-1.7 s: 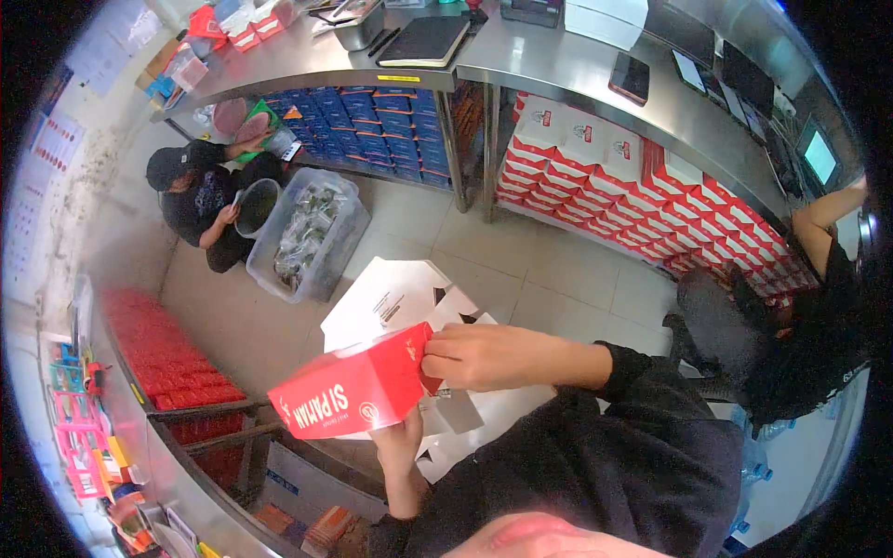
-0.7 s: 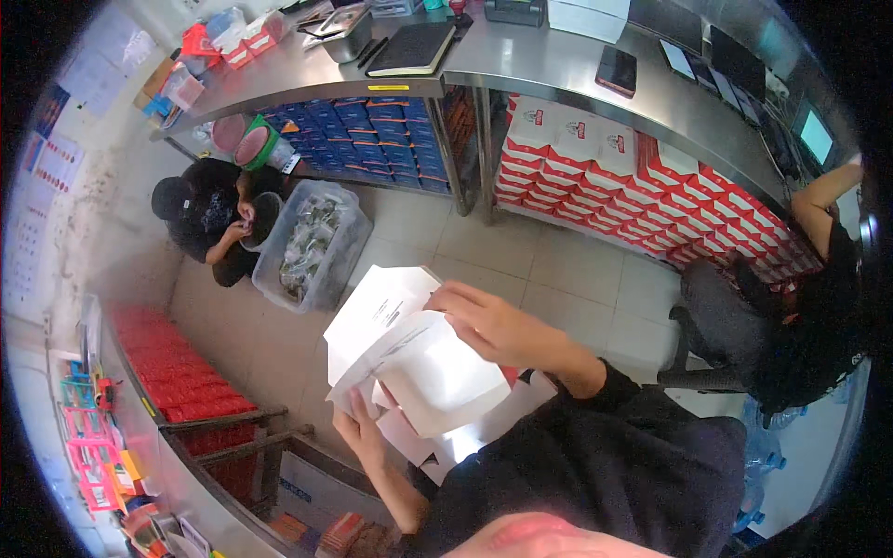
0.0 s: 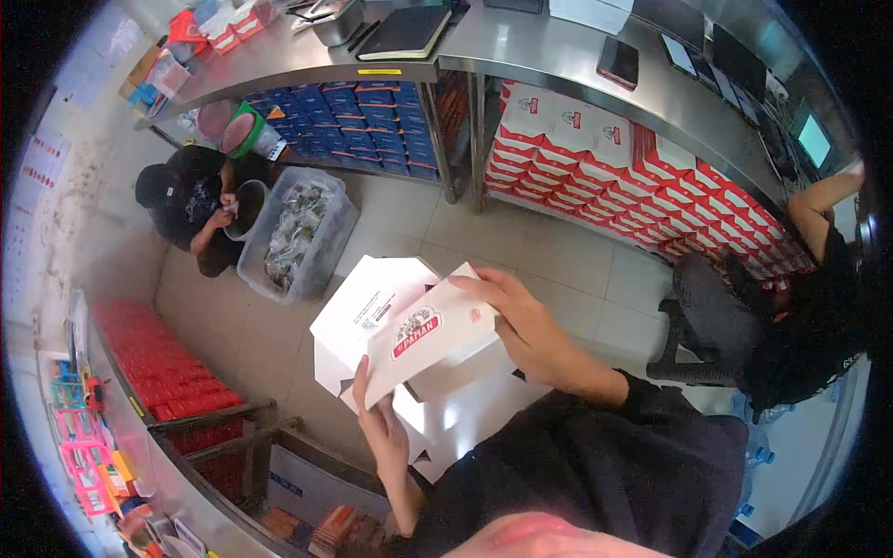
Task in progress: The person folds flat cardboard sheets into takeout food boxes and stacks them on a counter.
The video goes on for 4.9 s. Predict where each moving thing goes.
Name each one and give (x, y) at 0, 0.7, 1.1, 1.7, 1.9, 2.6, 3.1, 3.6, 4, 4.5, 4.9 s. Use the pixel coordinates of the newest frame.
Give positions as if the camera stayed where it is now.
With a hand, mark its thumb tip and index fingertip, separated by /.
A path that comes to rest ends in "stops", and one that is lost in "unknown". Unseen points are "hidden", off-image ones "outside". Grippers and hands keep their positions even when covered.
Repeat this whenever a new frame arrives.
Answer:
red and white takeout box: (430, 339) (447, 348) (452, 351) (477, 255) (532, 216) (619, 143) (628, 137) stops
red and white takeout box: hidden hidden hidden hidden hidden (423, 340) (414, 338) (399, 339) (387, 295) (406, 306) (367, 326)
left hand: (376, 390)/(361, 358) (408, 400)/(425, 353) (456, 389)/(437, 340) (482, 334)/(436, 293) (524, 323)/(484, 270) (497, 375)/(501, 354) (466, 363)/(454, 348) (410, 366)/(403, 348) (464, 332)/(456, 316) (384, 393)/(373, 384) (379, 405)/(318, 388)
right hand: (487, 317)/(459, 288) (505, 334)/(479, 298) (498, 372)/(430, 301) (491, 317)/(529, 237) (514, 312)/(565, 250) (630, 158)/(626, 159) (600, 175)/(596, 172) (498, 395)/(461, 359) (471, 353)/(485, 273) (455, 313)/(434, 268) (417, 394)/(392, 373)

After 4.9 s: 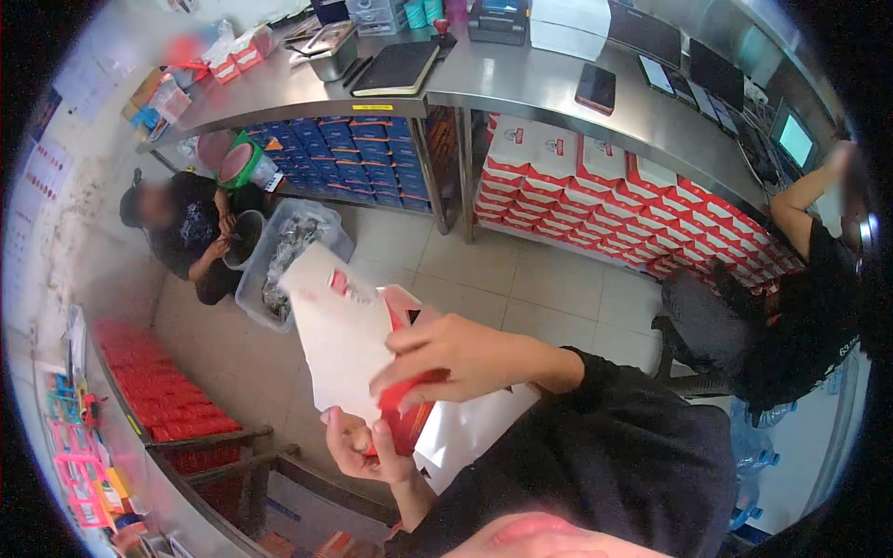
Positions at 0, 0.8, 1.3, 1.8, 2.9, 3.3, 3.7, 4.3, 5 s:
red and white takeout box: (360, 349) (366, 342) (393, 350) (399, 340) (389, 343) (370, 325) (358, 347) (413, 321) (404, 396)
left hand: (373, 423)/(315, 408) (412, 408)/(379, 378) (439, 408)/(441, 390) (437, 407)/(442, 392) (436, 405)/(433, 392) (374, 382)/(367, 370) (363, 375)/(329, 356) (420, 408)/(431, 397) (393, 421)/(342, 417)
right hand: (408, 410)/(384, 390) (434, 372)/(435, 282) (476, 431)/(447, 429) (492, 395)/(470, 392) (475, 401)/(441, 405) (421, 419)/(416, 406) (461, 394)/(454, 385) (483, 316)/(485, 278) (448, 371)/(434, 323)

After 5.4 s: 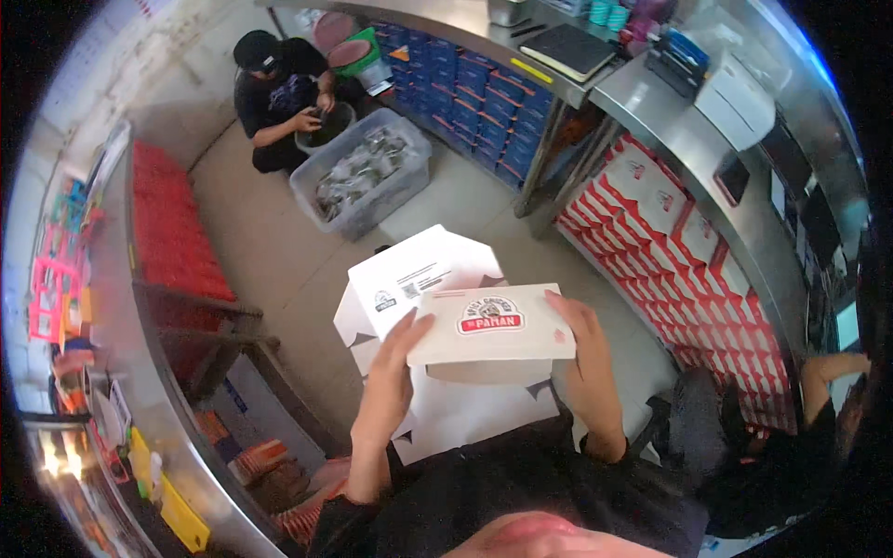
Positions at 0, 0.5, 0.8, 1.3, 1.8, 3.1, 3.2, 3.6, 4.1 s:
red and white takeout box: (491, 332) (477, 347) (465, 349) (479, 348) (506, 325) (715, 247) (709, 243) (709, 243) hidden
stack of flat cardboard box sheets: (440, 342) (440, 342) (440, 342) (440, 342) (440, 342) (458, 330) (455, 330) (468, 331) (467, 300)
left hand: (408, 359)/(427, 321) (407, 374)/(425, 345) (423, 376)/(410, 330) (467, 386)/(476, 341) (466, 375)/(474, 327) (525, 359)/(518, 343) (514, 360)/(510, 348) (519, 361)/(524, 351) (488, 313)/(494, 304)
right hand: (562, 342)/(554, 299) (590, 348)/(552, 323) (560, 353)/(541, 322) (529, 382)/(516, 292) (515, 356)/(484, 315) (698, 234)/(695, 230) (670, 240)/(665, 235) (538, 335)/(534, 325) (534, 312)/(533, 320)

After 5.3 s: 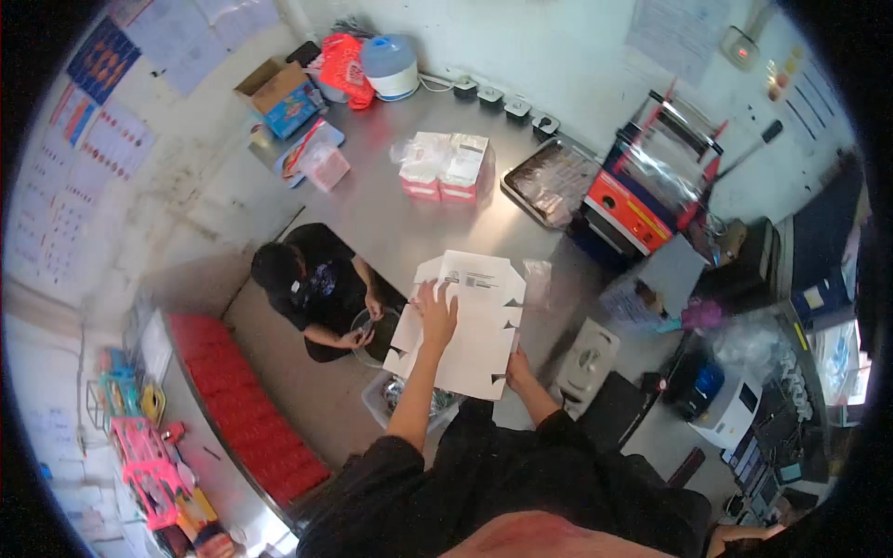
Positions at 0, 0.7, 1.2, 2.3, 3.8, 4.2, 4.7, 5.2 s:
stack of flat cardboard box sheets: (460, 324) (469, 290) (465, 297) (465, 283) (470, 260) (456, 255) (462, 258) (460, 272)
plastic bag of packed takeout boxes: (442, 166) (442, 166) (445, 166) (447, 165) outside outside outside outside
left hand: (456, 301)/(448, 284) (460, 281)/(456, 259) (458, 291)/(454, 270) (465, 288)/(459, 267) (474, 237)/(463, 225) (475, 230)/(464, 220) (469, 239)/(459, 229) (441, 270)/(437, 257)
right hand: (507, 337)/(497, 336) (516, 265)/(524, 274) (440, 177)/(445, 159) (444, 174)/(443, 161) outside outside outside (471, 276)/(478, 267)

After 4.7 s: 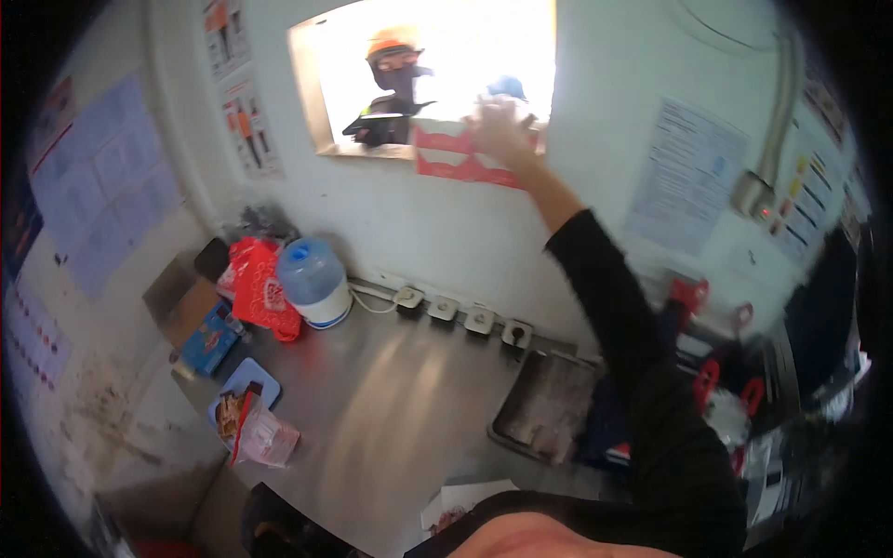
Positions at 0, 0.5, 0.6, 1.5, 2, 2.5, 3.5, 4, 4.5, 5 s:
stack of flat cardboard box sheets: (465, 509) (463, 519) (469, 528) outside outside outside outside outside outside outside
plastic bag of packed takeout boxes: (472, 145) (522, 161) (522, 161) (522, 161) hidden hidden hidden hidden hidden hidden
left hand: (468, 492)/(453, 482) (452, 537)/(442, 523) (456, 545)/(446, 531) outside outside outside unknown
right hand: (476, 134)/(481, 117) outside outside outside outside outside outside outside outside outside

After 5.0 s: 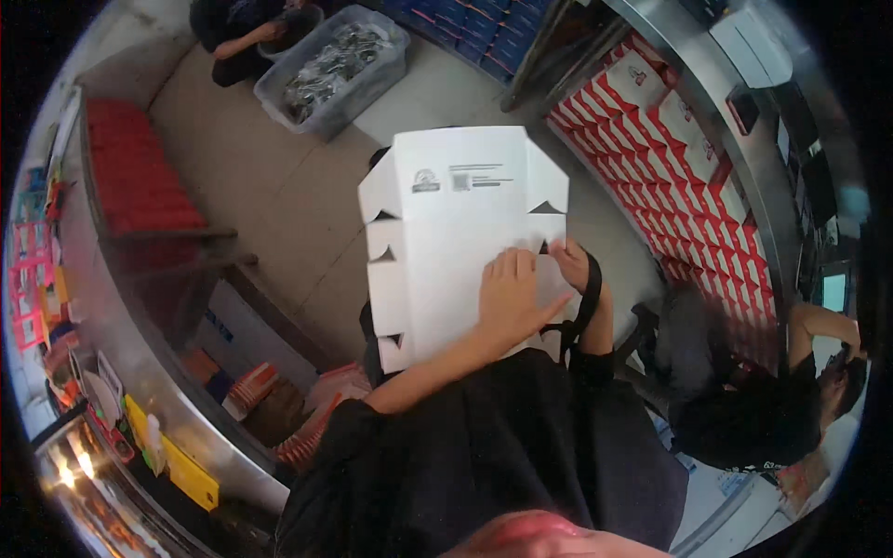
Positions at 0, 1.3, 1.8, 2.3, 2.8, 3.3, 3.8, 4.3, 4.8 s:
red and white takeout box: (472, 244) (529, 178) (564, 241) (570, 210) (522, 209) (483, 241) (480, 216) (497, 226) (475, 228)
left hand: (560, 293)/(532, 260) (574, 282)/(571, 255) (484, 303)/(489, 272) (476, 301)/(464, 276) (472, 308)/(483, 283) (438, 312)/(423, 236) (445, 291)/(460, 278) (476, 298)/(488, 285) (477, 313)/(495, 294)
right hand: (550, 237)/(532, 237) (578, 305)/(612, 246) (606, 270)/(612, 210) (563, 285)/(565, 250) (523, 317)/(537, 297) (525, 296)/(576, 190) (503, 316)/(494, 294) (553, 316)/(551, 283) (523, 331)/(499, 310)

